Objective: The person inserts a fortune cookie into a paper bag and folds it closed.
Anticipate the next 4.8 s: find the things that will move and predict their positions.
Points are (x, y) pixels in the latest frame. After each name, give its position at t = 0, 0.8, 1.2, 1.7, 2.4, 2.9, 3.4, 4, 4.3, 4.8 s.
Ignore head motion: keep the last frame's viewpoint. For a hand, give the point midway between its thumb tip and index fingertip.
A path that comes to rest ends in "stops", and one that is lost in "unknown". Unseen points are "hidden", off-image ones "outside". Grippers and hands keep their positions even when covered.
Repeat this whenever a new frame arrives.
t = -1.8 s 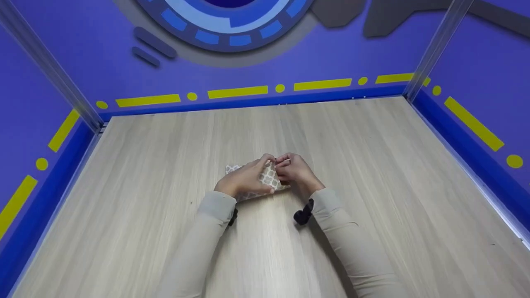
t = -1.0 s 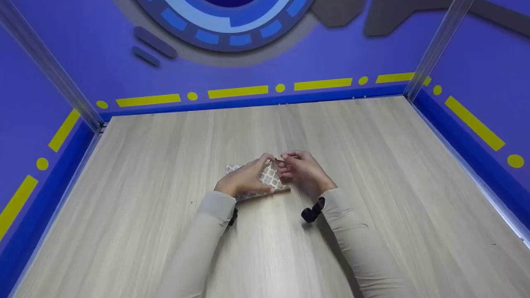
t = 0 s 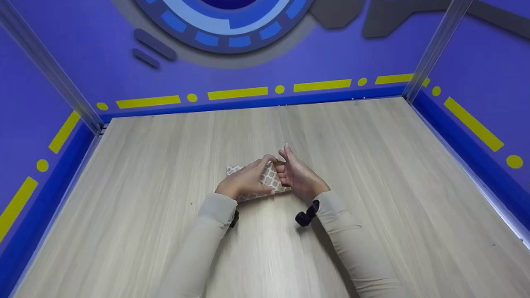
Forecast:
patterned brown and white paper bag: (260, 180) (258, 181) (258, 185) (257, 188) (259, 180) (270, 169) (273, 165) stops
left hand: (277, 180) (279, 176) (274, 174) (267, 168) (261, 159) (263, 153) (262, 149) (266, 153) stops
right hand: (285, 151) (285, 152) (287, 153) (289, 158) (292, 165) (291, 154) stops

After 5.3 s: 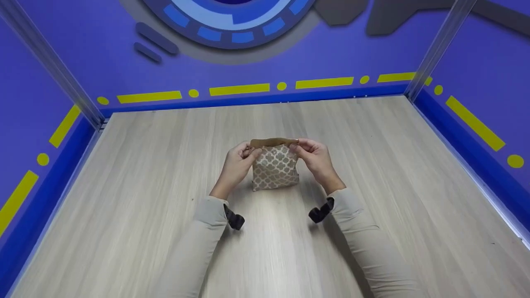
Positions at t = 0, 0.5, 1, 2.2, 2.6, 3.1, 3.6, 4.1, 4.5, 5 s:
patterned brown and white paper bag: (275, 165) (276, 169) (278, 174) (276, 181) (276, 183) stops
left hand: (265, 153) (264, 153) (267, 153) (266, 162) (266, 166) (265, 167) (270, 165) stops
right hand: (293, 149) (295, 148) (296, 151) (294, 160) (294, 162) (294, 165) (292, 158) (283, 158) (281, 160) (281, 162)

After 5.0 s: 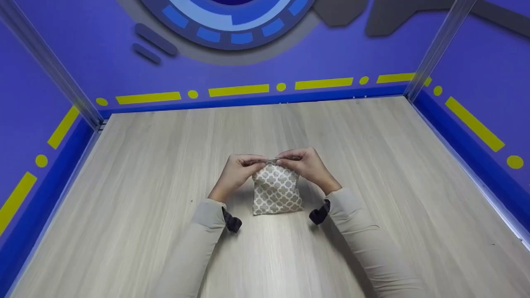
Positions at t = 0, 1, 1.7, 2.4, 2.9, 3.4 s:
right hand: (280, 163) (288, 165) (291, 165) (296, 161) (298, 160) (299, 158)

